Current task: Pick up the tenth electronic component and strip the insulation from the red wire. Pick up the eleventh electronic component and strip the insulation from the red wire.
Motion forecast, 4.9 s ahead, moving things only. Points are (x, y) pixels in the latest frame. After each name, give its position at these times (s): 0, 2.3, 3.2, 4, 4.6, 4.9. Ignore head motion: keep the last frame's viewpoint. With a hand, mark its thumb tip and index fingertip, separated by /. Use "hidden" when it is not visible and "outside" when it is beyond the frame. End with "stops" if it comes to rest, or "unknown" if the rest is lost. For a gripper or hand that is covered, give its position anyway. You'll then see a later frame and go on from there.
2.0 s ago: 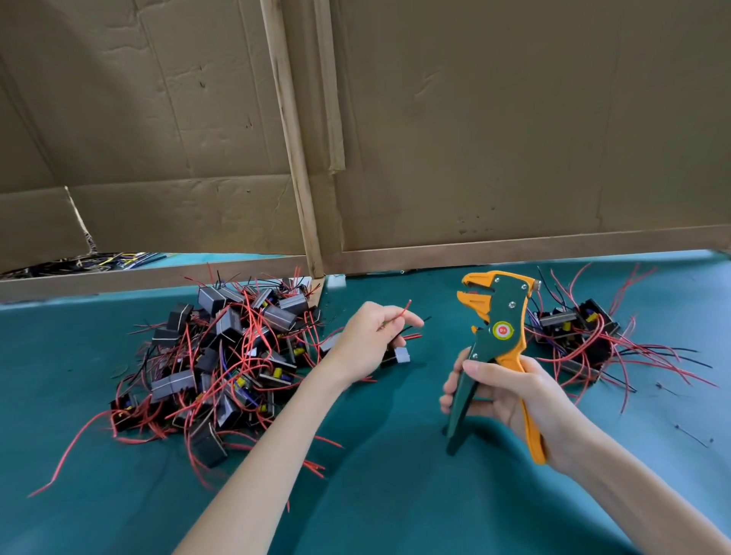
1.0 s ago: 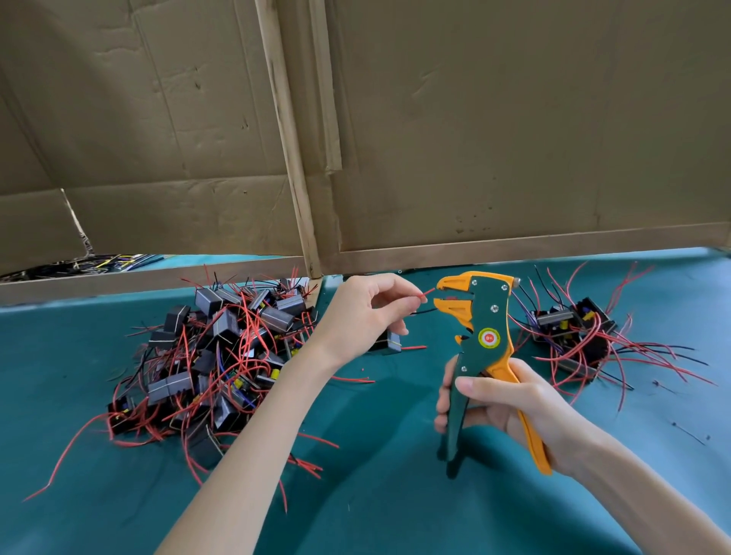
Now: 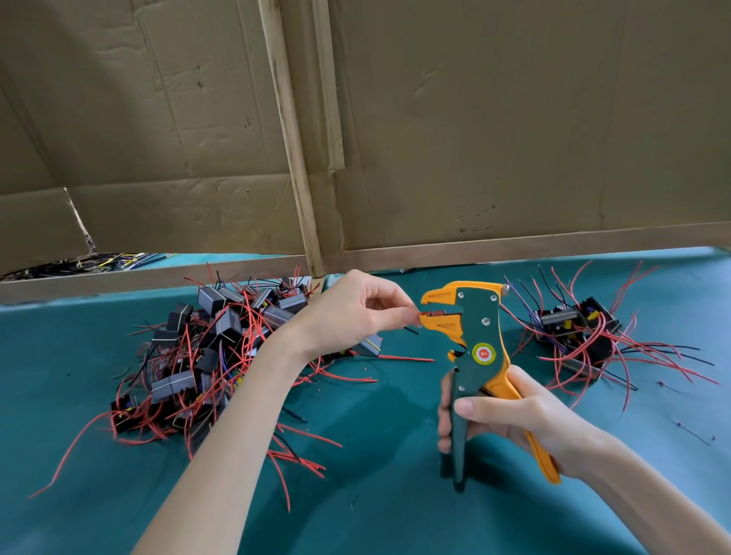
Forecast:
green and orange wire stripper: (482, 359) (495, 377) (528, 331) (514, 336) (514, 337) (504, 340)
small black box component with red and black wires: (369, 346) (662, 383) stops
small black box component with red and black wires: (337, 348) (337, 348) (378, 320) (383, 357) stops
left hand: (424, 313)/(426, 320) (523, 305)/(553, 291) (374, 284)/(377, 284) (370, 323)/(362, 312) (392, 359)/(402, 355) (401, 332)/(395, 330)
right hand: (450, 405)/(440, 400) (456, 375)/(441, 381) (491, 347)/(476, 345) (477, 362)/(464, 357) (479, 361)/(464, 356) (466, 378)/(457, 368)

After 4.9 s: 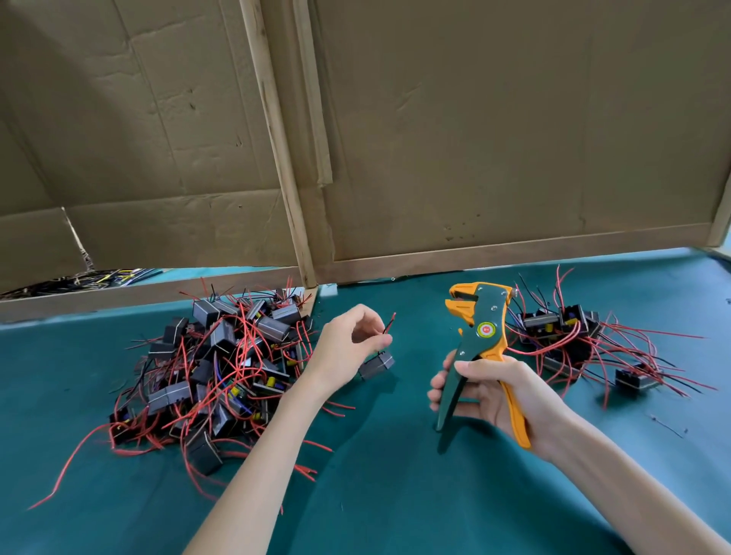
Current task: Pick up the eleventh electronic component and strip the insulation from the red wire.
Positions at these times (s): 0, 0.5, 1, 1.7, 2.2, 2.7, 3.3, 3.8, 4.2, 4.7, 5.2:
green and orange wire stripper: (483, 342) (475, 347) (469, 351) (461, 361) (460, 365) (462, 356) (474, 348) (464, 353) stops
small black box component with red and black wires: (376, 365) (370, 332) (364, 354) (360, 352) (354, 350) (368, 371) (387, 374) (376, 352) (384, 351) (376, 351) (368, 351)
left hand: (388, 338)/(382, 336) (372, 301)/(380, 296) (398, 305)/(404, 309) (404, 315)/(400, 323) (398, 315)/(398, 326) (399, 336)/(401, 342) (405, 345)/(393, 341) (398, 320)/(387, 316) (393, 308)/(378, 312) (404, 312)/(391, 312) (405, 316)/(409, 316)
right hand: (448, 379)/(440, 371) (446, 382)/(432, 379) (440, 391)/(428, 386) (432, 407)/(423, 401) (423, 406)/(434, 414) (427, 393)/(421, 393) (436, 388)/(432, 380) (433, 394)/(420, 389) stops

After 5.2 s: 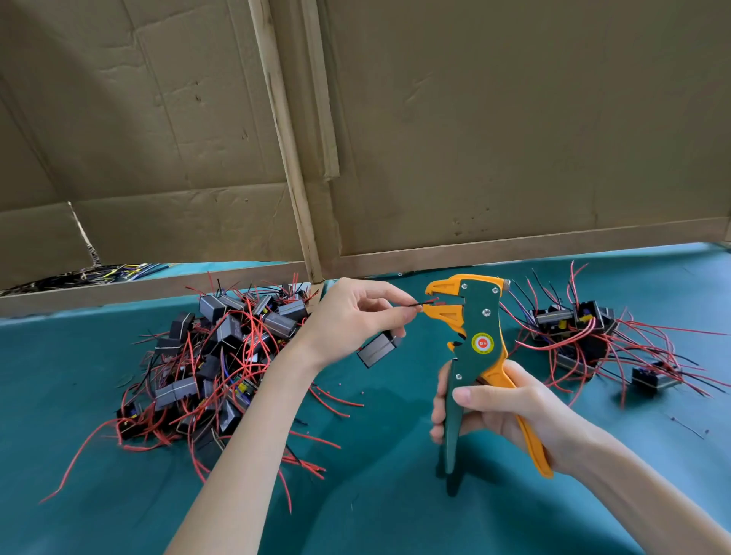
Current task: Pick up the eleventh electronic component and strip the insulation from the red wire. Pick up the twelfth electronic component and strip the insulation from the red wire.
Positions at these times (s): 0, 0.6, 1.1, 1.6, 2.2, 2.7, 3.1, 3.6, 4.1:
small black box component with red and black wires: (378, 348) (364, 348) (359, 348) (360, 348) (388, 313) (477, 307) (549, 302) stops
small black box component with red and black wires: hidden hidden hidden hidden hidden hidden hidden (297, 353) (333, 351)
left hand: (416, 312)/(420, 312) (414, 311)/(420, 317) (412, 311)/(421, 318) (407, 312)/(420, 319) (406, 265)/(418, 272) (614, 297)/(611, 270) (489, 322)/(507, 305) (298, 347)/(312, 322) (324, 328)/(333, 309)
right hand: (448, 395)/(435, 389) (445, 402)/(435, 395) (442, 401)/(441, 401) (432, 401)/(449, 410) (447, 388)/(435, 376) unknown

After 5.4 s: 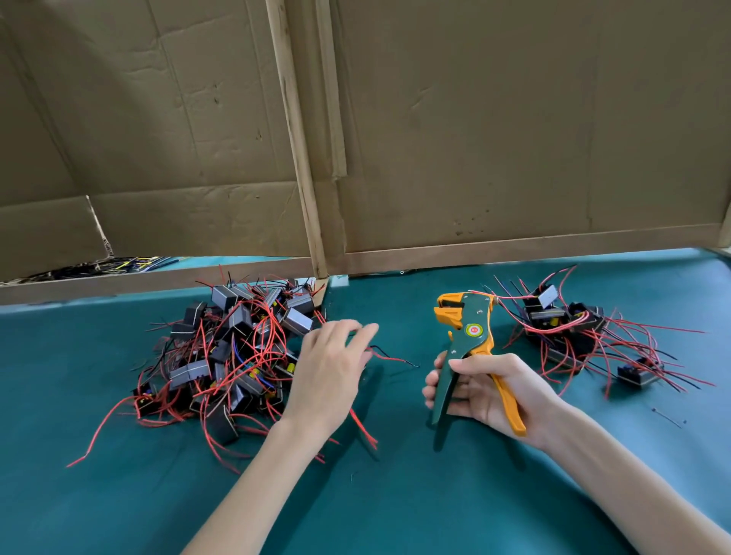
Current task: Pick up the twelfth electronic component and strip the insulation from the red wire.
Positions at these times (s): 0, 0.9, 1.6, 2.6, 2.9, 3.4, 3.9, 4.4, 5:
green and orange wire stripper: (471, 343) (449, 356) (442, 365) (440, 371) (440, 372) (440, 376) (443, 367) (432, 375) (432, 376)
small black box component with red and black wires: hidden (368, 368) (358, 386) (354, 390) (356, 389) (353, 394) stops
left hand: (366, 356)/(369, 325) (360, 334)/(368, 326) (372, 340)/(367, 338) (374, 339)/(379, 339) (376, 337)/(381, 339) (376, 336)/(381, 343) (374, 342)/(372, 337) (371, 337)/(373, 339) (371, 337)/(376, 343)
right hand: (446, 372)/(434, 371) (427, 403)/(412, 399) (421, 411)/(408, 406) (420, 418)/(406, 415) (419, 419)/(406, 414) (417, 418)/(411, 418) (402, 411)/(432, 431) (403, 428)/(395, 421) (401, 429)/(395, 422)

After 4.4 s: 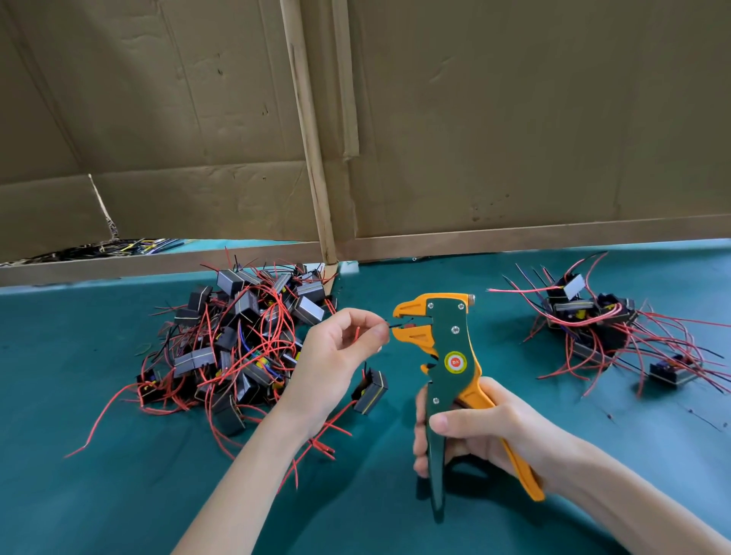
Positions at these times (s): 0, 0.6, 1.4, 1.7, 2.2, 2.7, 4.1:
green and orange wire stripper: (455, 371) (456, 373) (464, 367) (458, 366) (481, 345) (460, 362) (459, 369)
small black box component with red and black wires: (369, 391) (369, 393) (356, 394) (364, 400) (362, 389) (361, 388) (365, 375)
left hand: (386, 328)/(389, 330) (388, 329)/(392, 335) (387, 335)/(392, 330) (379, 335)/(372, 332) (361, 332)/(377, 320) (377, 348)/(379, 341) (386, 331)/(397, 329)
right hand: (423, 428)/(413, 420) (422, 430)/(413, 420) (422, 413)/(452, 436) (427, 420)/(414, 412) (448, 383)/(434, 379) (433, 410)/(419, 404) (435, 429)/(423, 419)

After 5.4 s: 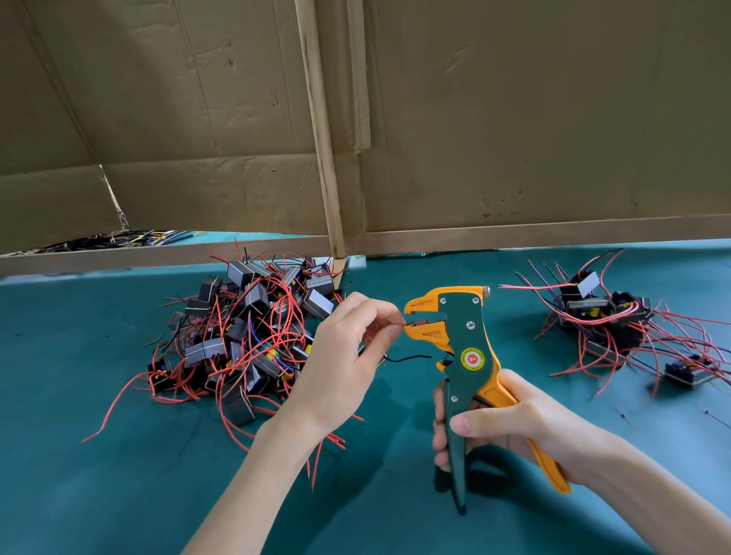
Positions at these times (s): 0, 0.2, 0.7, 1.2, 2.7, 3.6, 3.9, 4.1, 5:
small black box component with red and black wires: hidden hidden hidden (374, 366) (373, 361) (372, 373) (374, 373) (383, 375) (375, 351)
left hand: (399, 327)/(408, 324) (398, 326)/(409, 324) (397, 324)/(405, 325) (390, 323)/(401, 323) (391, 322)/(400, 327) (380, 319)/(393, 322) (395, 323)/(399, 330) (401, 322)/(406, 330) (406, 311)/(406, 323)
right hand: (445, 426)/(433, 415) (441, 425)/(433, 417) (436, 417)/(451, 421) (432, 428)/(421, 417) (432, 419)/(447, 428) (463, 404)/(423, 400) (455, 414)/(422, 402) (459, 409)/(429, 397) (445, 417)/(432, 404)

